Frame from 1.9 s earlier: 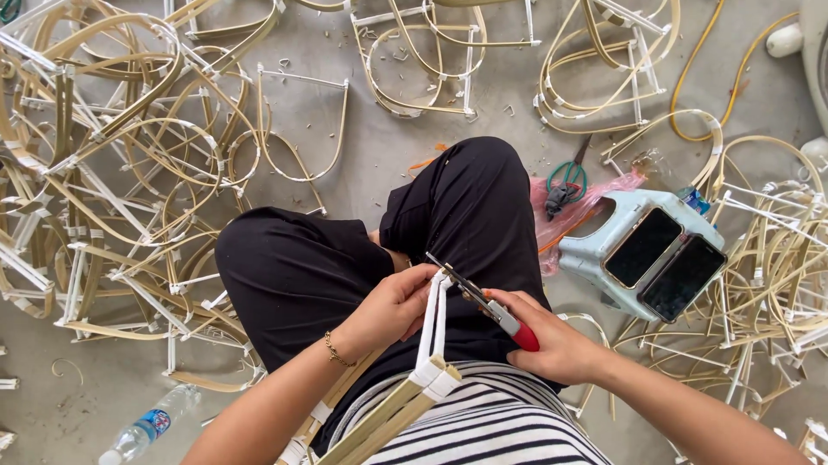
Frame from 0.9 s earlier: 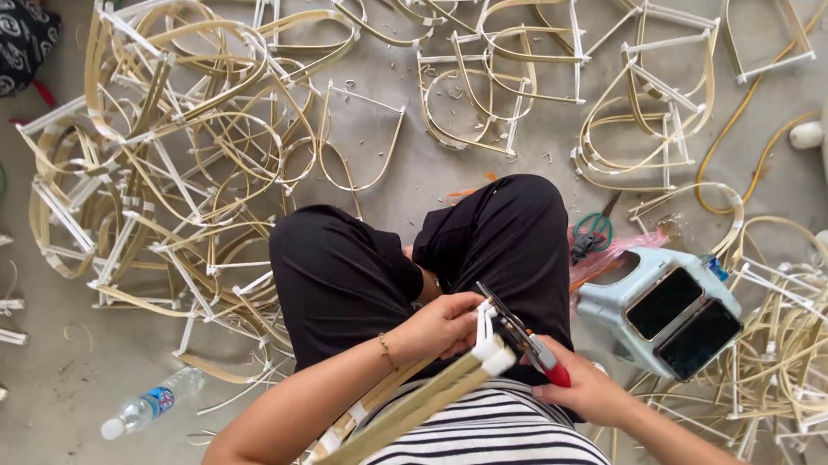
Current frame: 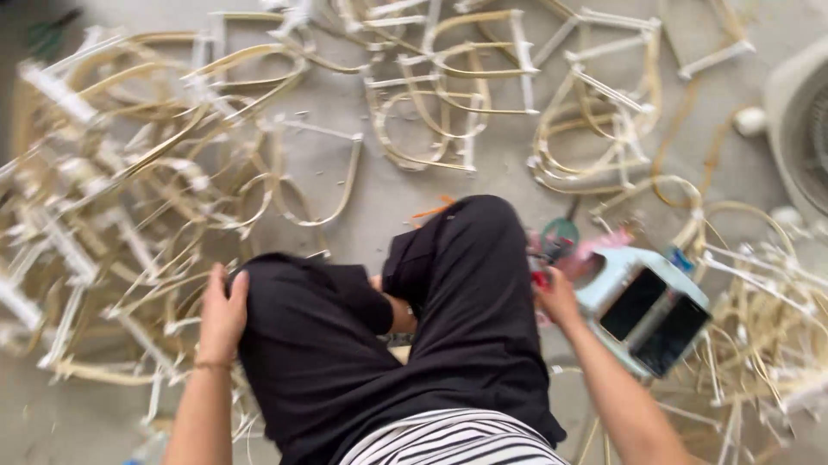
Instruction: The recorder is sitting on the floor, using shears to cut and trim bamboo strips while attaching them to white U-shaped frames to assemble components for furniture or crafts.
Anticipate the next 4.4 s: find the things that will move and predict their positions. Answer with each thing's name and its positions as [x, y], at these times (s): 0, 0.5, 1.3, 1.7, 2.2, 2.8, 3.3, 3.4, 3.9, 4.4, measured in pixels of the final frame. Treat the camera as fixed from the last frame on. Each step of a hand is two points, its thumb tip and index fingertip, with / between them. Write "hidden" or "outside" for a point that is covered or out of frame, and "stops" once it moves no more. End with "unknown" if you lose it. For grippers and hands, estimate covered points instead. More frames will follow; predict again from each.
U-shaped bamboo frame with white crossbar: [589, 139] [589, 139] [555, 187] [404, 232] [383, 268] [356, 293] [366, 237] [362, 242] [374, 252] [413, 257]
small dark gray rag: hidden hidden hidden hidden hidden hidden hidden hidden [570, 259] [400, 254]
left hand: [242, 275]/[218, 263] [231, 283]/[203, 272] [239, 284]/[212, 273] [321, 250]/[354, 245] [256, 299]/[296, 286] [317, 299]/[316, 266] [377, 304]/[381, 283] [386, 315]/[392, 294] [406, 324]/[411, 297] [395, 329]/[403, 300]
right hand: [534, 281]/[548, 266] [530, 205]/[548, 185] [543, 204]/[533, 202] [427, 339]/[412, 326] [455, 316]/[449, 272] [442, 357]/[437, 315] [570, 251]/[563, 241] [569, 255]/[569, 250] [568, 245]/[580, 246] [392, 266]/[403, 239]

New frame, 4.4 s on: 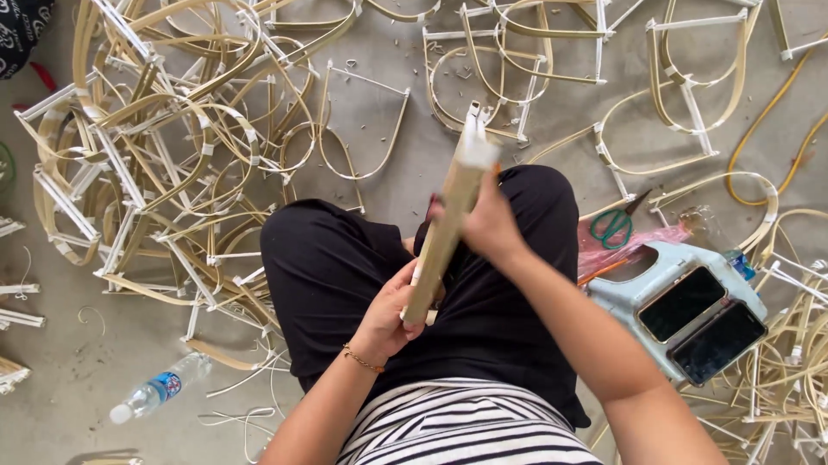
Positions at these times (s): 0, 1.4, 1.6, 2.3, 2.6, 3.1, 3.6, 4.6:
U-shaped bamboo frame with white crossbar: [450, 213] [459, 239] [476, 244] [474, 226] [478, 234] [467, 221] [403, 231] [454, 308]
small dark gray rag: [437, 211] hidden [447, 253] [439, 241] [504, 153] [432, 244] [444, 245] [440, 248]
left hand: [424, 282]/[435, 256] [421, 301]/[437, 273] [414, 291]/[423, 269] [416, 279]/[435, 264] [426, 301]/[443, 270] [424, 280]/[436, 259] [424, 279]/[442, 266] [427, 280]/[439, 265]
right hand: [428, 221]/[442, 196] [438, 235]/[459, 185] [439, 258]/[446, 225] [441, 246]/[433, 248] [483, 173]/[489, 171] [423, 258]/[427, 234] [426, 253]/[432, 233] [422, 254]/[433, 224]

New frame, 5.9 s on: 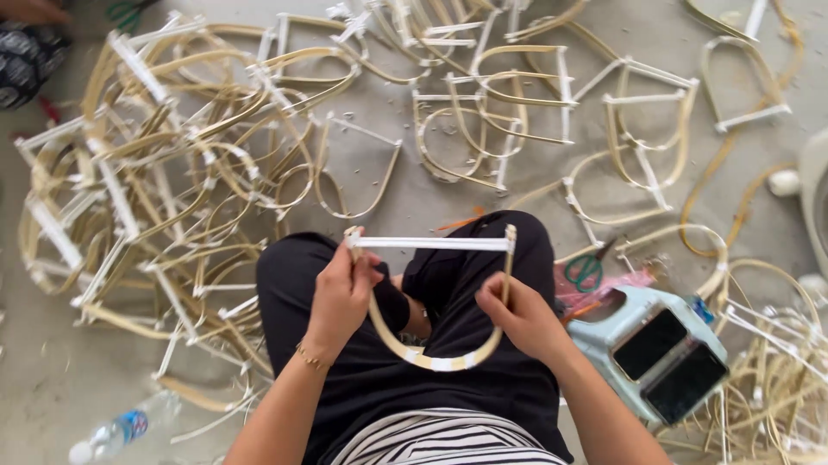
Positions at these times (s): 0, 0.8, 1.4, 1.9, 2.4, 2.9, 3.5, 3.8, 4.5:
red-handled pruning shears: hidden hidden hidden [552, 322] [520, 333] [520, 345] [497, 357] [503, 361] [492, 359]
U-shaped bamboo frame with white crossbar: [433, 294] [365, 324] [345, 333] [359, 343] [393, 405] [433, 429] [435, 437] stops
left hand: [364, 256]/[360, 228] [351, 245]/[361, 223] [384, 291]/[395, 297] [397, 301]/[409, 305] [440, 312]/[455, 308] [429, 325]/[440, 315] [430, 329]/[442, 322] [440, 328]/[451, 328] [445, 333]/[453, 338]
right hand: [480, 297]/[486, 305] [573, 305]/[552, 294] [542, 329]/[546, 320] [574, 338]/[584, 325] [535, 354]/[544, 309] [521, 396]/[513, 366] [509, 413]/[493, 382] [516, 415]/[492, 342] [499, 393]/[488, 352]

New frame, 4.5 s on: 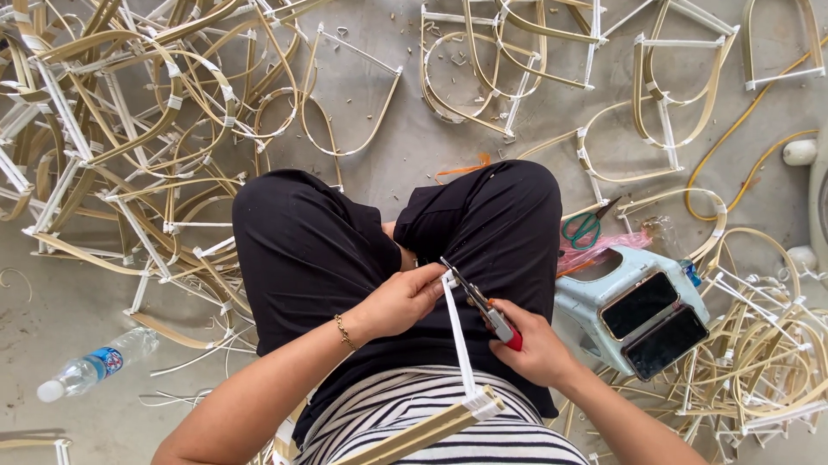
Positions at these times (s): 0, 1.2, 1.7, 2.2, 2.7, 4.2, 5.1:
red-handled pruning shears: [489, 311] [519, 303] [531, 294] [484, 315] [507, 311] [604, 261] [540, 264]
U-shaped bamboo frame with white crossbar: [427, 387] [358, 373] [376, 382] [411, 384] [403, 384] [110, 118] hidden
left hand: [446, 286]/[453, 290] [416, 275]/[421, 291] [412, 273]/[406, 291] [434, 286]/[419, 296] [441, 280]/[430, 305] [164, 194]/[138, 188] [297, 223]/[270, 197]
right hand: [493, 346]/[486, 304] [542, 333]/[543, 285] [538, 349]/[530, 298] [497, 359]/[491, 326] [517, 367]/[503, 285] [585, 274]/[591, 262] [549, 217]/[551, 211]

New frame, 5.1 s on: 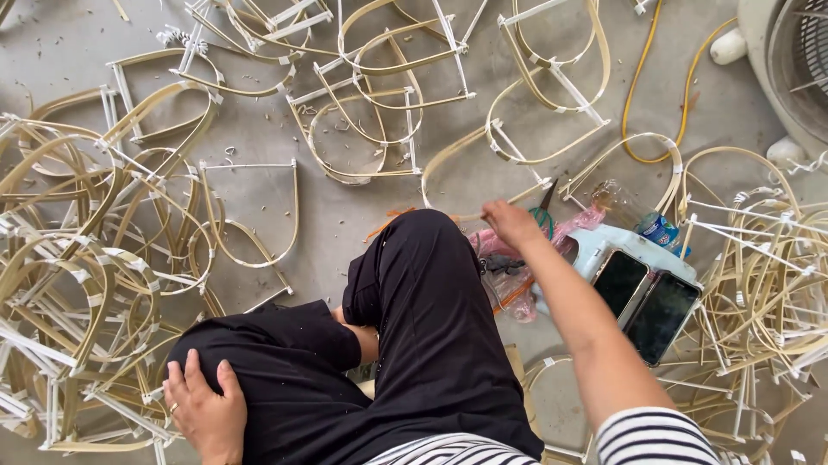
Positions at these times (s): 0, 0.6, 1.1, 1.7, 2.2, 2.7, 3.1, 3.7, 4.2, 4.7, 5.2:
U-shaped bamboo frame with white crossbar: [481, 174] [320, 310] [236, 415] [252, 356] [247, 372] [280, 331] [346, 337] [372, 346] [292, 307] [317, 369] [299, 428]
left hand: [226, 365]/[191, 353] [273, 334]/[269, 309] [251, 365]/[253, 341] [271, 352]/[271, 327] [289, 345]/[295, 329] [264, 419]/[271, 396] [313, 433]/[304, 425] [339, 436]/[325, 426] [292, 406]/[295, 389] [293, 415]/[304, 401] [237, 368]/[244, 348]
right hand: [484, 216]/[485, 208] [397, 372]/[371, 353] [363, 440]/[353, 429] [359, 413]/[346, 382] [335, 452]/[318, 414] [385, 341]/[371, 304] [375, 336]/[375, 330] [367, 314]/[364, 307] [363, 327]/[348, 319] [399, 293]/[384, 276] [397, 389]/[392, 359]

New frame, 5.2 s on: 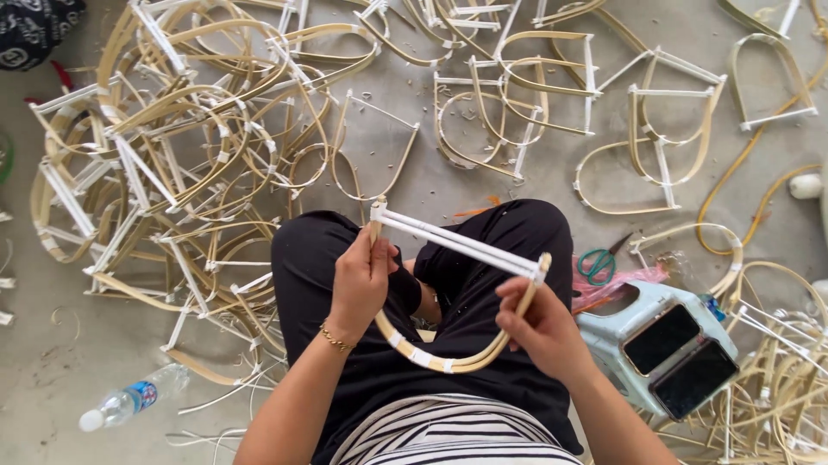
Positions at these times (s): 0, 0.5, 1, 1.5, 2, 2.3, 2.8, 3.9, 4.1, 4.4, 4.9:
red-handled pruning shears: hidden hidden [543, 300] [545, 297] [542, 315] [562, 306] [513, 358] [517, 352] [501, 336] [505, 291] [484, 286]
U-shaped bamboo frame with white crossbar: [453, 291] [423, 296] [332, 298] [344, 307] [354, 356] [386, 381] [419, 417] [435, 402] [413, 389] [403, 328] [366, 381]
left hand: [385, 238]/[390, 229] [379, 207]/[379, 189] [384, 269]/[396, 266] [407, 281]/[422, 279] [429, 295]/[442, 283] [445, 310]/[465, 291] [464, 323]/[483, 317] [476, 316]/[486, 321] [470, 312]/[482, 316] [377, 240]/[382, 213] [450, 321]/[461, 313]
right hand: [502, 318]/[503, 294] [532, 324]/[526, 293] [534, 327]/[550, 324] [548, 308]/[556, 308] [565, 337]/[574, 308] [580, 342]/[583, 307] [514, 404]/[513, 385] [518, 391]/[517, 337] [512, 366]/[511, 340] [487, 343]/[483, 306] [485, 336]/[476, 289]

